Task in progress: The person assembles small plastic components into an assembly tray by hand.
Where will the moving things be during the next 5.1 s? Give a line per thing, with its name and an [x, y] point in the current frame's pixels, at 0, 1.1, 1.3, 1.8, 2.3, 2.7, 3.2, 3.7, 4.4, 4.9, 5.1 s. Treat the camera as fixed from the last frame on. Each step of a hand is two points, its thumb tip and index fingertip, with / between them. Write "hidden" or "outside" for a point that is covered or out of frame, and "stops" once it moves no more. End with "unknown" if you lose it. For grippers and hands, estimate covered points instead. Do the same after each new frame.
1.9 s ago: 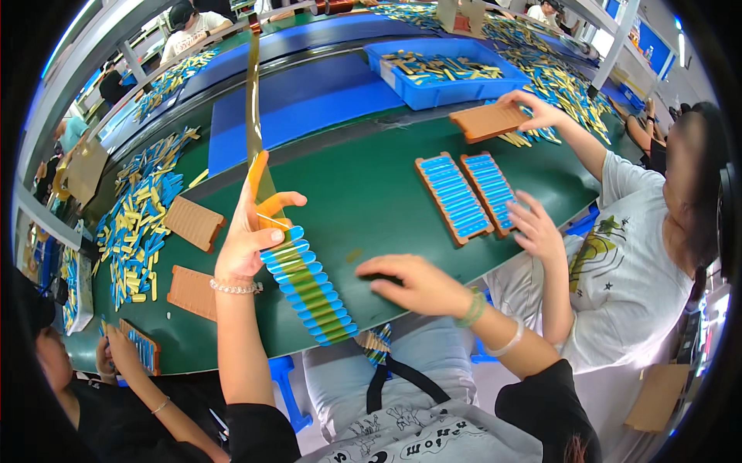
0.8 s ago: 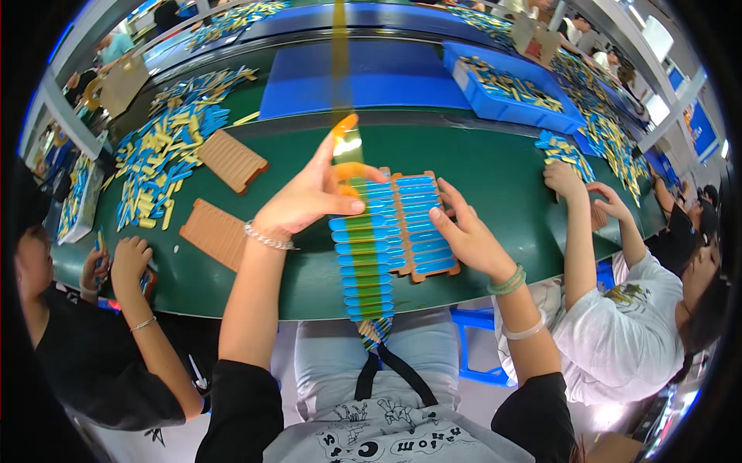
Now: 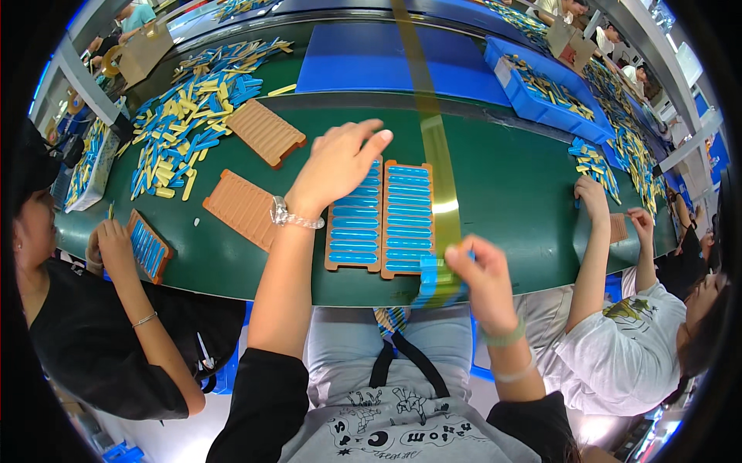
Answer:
amber tape strip with blue plastic pieces: [441, 275] [435, 326] [439, 326] [442, 324] [446, 299] [444, 294] [442, 279] [441, 250] [431, 238] stops
brown grooved assembly tray: [408, 219] [428, 229] stops
left hand: [387, 136]/[372, 122] [409, 159]/[424, 140] [405, 159]/[421, 144] [441, 163]/[419, 113] [426, 159]/[400, 91] [428, 158]/[404, 83] [427, 155]/[405, 83] [432, 166]/[403, 96] [428, 154]/[400, 88] [431, 147]/[397, 84] [429, 148]/[399, 90]
right hand: [446, 250]/[449, 264] [438, 318]/[438, 323] [448, 315]/[449, 322] [447, 315]/[443, 314] [446, 298]/[444, 282] [445, 296]/[445, 279] [446, 290]/[445, 275] [445, 298]/[447, 284] [440, 260]/[439, 255] [439, 236]/[438, 233] [433, 216]/[431, 213]

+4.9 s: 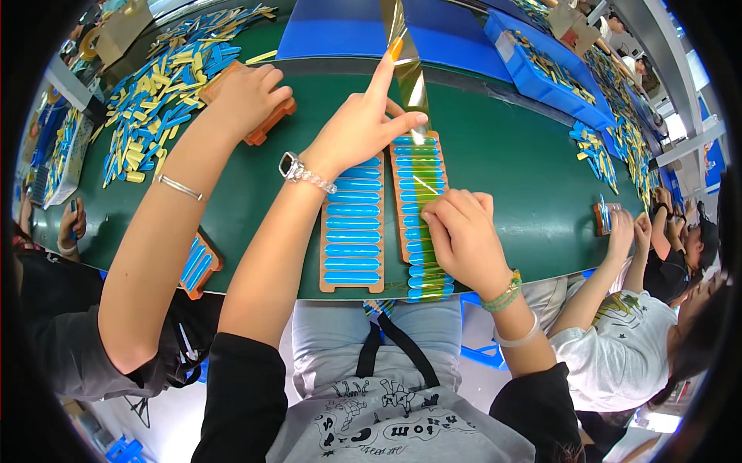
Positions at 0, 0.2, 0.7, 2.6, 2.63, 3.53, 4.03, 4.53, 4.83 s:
amber tape strip with blue plastic pieces: [424, 220] [422, 217] [427, 220] [412, 222] [414, 223] [441, 336] [426, 341] [411, 313] [419, 288]
brown grooved assembly tray: [354, 222] [354, 222] [354, 222] [354, 222] [354, 222] [402, 213] [404, 223] [384, 207] [384, 207]
left hand: [426, 120]/[389, 50] [423, 121]/[391, 57] [409, 125]/[406, 73] [406, 92]/[404, 57] [406, 95]/[405, 67] [378, 166]/[340, 141] [428, 157]/[411, 91] [402, 133]/[374, 40] [403, 130]/[376, 53]
right hand: [431, 220]/[431, 217] [425, 198]/[424, 194] [417, 139]/[415, 137] [414, 139]/[407, 150] [424, 139]/[417, 152] [450, 321]/[449, 329] [429, 330]/[424, 332] [420, 304]/[433, 273] [429, 289]/[438, 261]

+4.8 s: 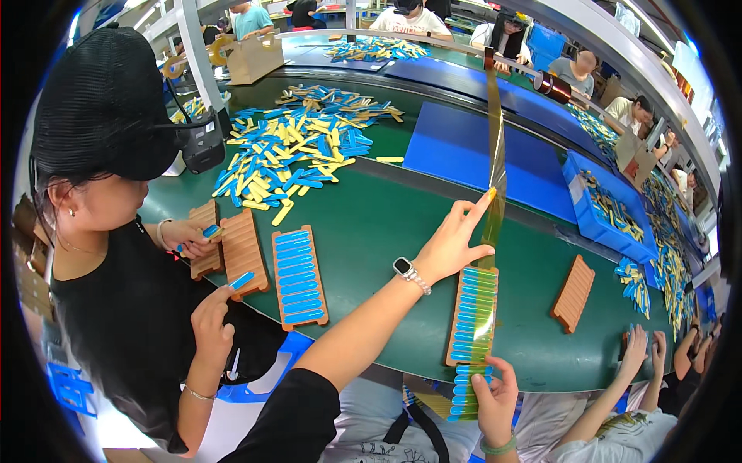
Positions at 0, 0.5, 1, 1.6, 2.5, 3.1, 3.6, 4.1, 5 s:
amber tape strip with blue plastic pieces: [470, 376] [465, 363] [466, 349] [471, 328] stops
left hand: [490, 255]/[486, 190] [486, 244]/[476, 177] unknown
right hand: [475, 379]/[488, 360] [469, 373]/[474, 357] [461, 375]/[466, 357] [456, 388]/[470, 361] [480, 331]/[478, 325] [478, 301]/[476, 298] [477, 298]/[466, 275] [484, 308]/[478, 301] [479, 258]/[473, 255]

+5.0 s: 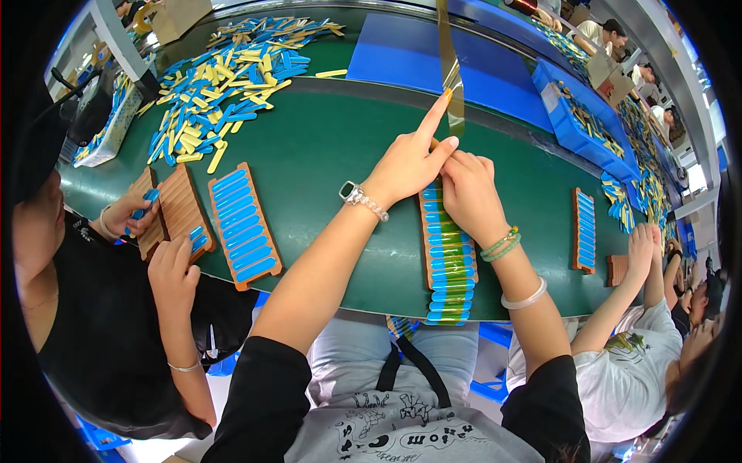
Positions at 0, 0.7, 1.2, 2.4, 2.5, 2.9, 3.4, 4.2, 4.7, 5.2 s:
amber tape strip with blue plastic pieces: [448, 249] [449, 237] [440, 252] [444, 262] [445, 261] [446, 261] [445, 262] [440, 262] [436, 263] [424, 259]
left hand: [454, 146]/[438, 94] [460, 153]/[405, 63] [465, 141]/[434, 75] [449, 248]/[396, 186] [451, 247]/[397, 186] [452, 248]/[401, 185] [452, 247]/[400, 185] [444, 243]/[395, 174] [435, 229]/[394, 178] [432, 206]/[389, 156]
right hand: [448, 173]/[440, 170] [476, 171]/[467, 162] [459, 203]/[448, 213] [461, 233]/[463, 240] [463, 234]/[464, 241] [466, 232]/[465, 241] [466, 235]/[463, 239] [458, 246]/[452, 232] [469, 227]/[450, 210] [427, 266]/[424, 236]

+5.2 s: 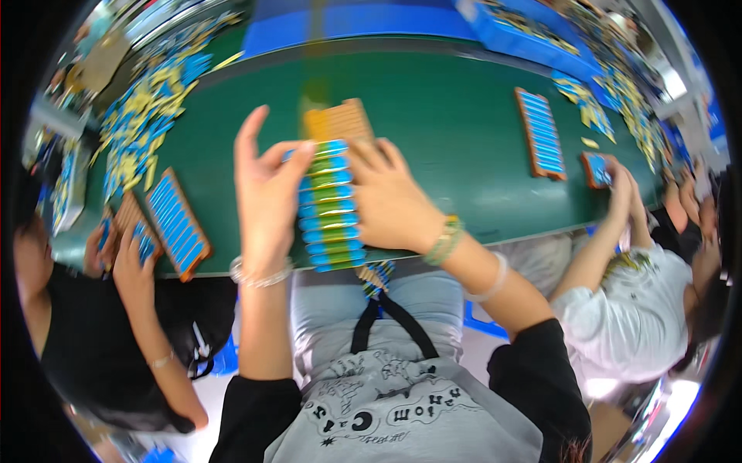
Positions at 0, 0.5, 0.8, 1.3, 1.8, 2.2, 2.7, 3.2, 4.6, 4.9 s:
amber tape strip with blue plastic pieces: [328, 205] [341, 213] [329, 212] [346, 202] [413, 279] [417, 314] [411, 306] [400, 258] [397, 255] [395, 252]
brown grooved assembly tray: [351, 150] [480, 107] stops
brown grooved assembly tray: [177, 223] [177, 223] [177, 223] [174, 222] [287, 199] [379, 189] stops
left hand: [309, 147]/[266, 115] [328, 163]/[280, 117] [304, 177]/[259, 139] [221, 249]/[157, 244] [315, 257]/[244, 219] [377, 252]/[335, 182] [375, 104]/[356, 57] [346, 91]/[318, 26] [343, 92]/[303, 29] [342, 92]/[304, 28]
right hand: [345, 211]/[333, 181] [455, 131]/[455, 106] [336, 142]/[326, 150] [352, 124]/[337, 138] [418, 261]/[423, 271] [422, 297]/[418, 303] [419, 293]/[417, 284] [416, 267]/[416, 241] [413, 267]/[408, 244] [413, 267]/[407, 243]

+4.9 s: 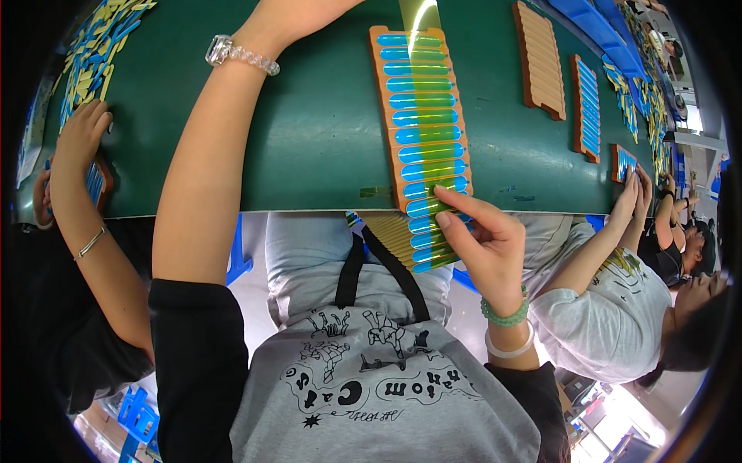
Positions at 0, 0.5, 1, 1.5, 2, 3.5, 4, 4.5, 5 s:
amber tape strip with blue plastic pieces: [430, 203] [432, 195] [424, 134] [423, 125] [419, 119] [428, 122] [427, 113] [351, 115] [362, 146]
right hand: [439, 220]/[437, 190] [439, 223]/[438, 191] [438, 218]/[443, 192] [450, 188]/[443, 171] [444, 165]/[439, 152] [424, 31]/[422, 29] [481, 63]/[479, 41] [395, 191]/[380, 147] [388, 200]/[381, 197]

